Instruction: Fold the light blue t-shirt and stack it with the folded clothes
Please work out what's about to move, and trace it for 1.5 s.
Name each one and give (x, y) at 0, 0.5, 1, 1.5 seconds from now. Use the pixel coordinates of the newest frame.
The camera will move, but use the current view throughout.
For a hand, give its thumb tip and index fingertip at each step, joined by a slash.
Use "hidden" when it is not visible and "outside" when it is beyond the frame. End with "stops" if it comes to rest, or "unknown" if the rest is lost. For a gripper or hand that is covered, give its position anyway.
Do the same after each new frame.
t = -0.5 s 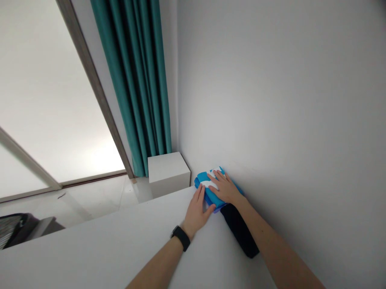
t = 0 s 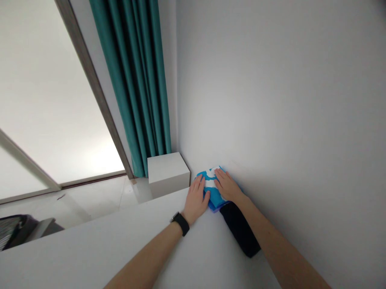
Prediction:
left hand: (208, 191)/(206, 178) (218, 190)/(217, 177) (221, 197)/(213, 178) (213, 189)/(209, 176)

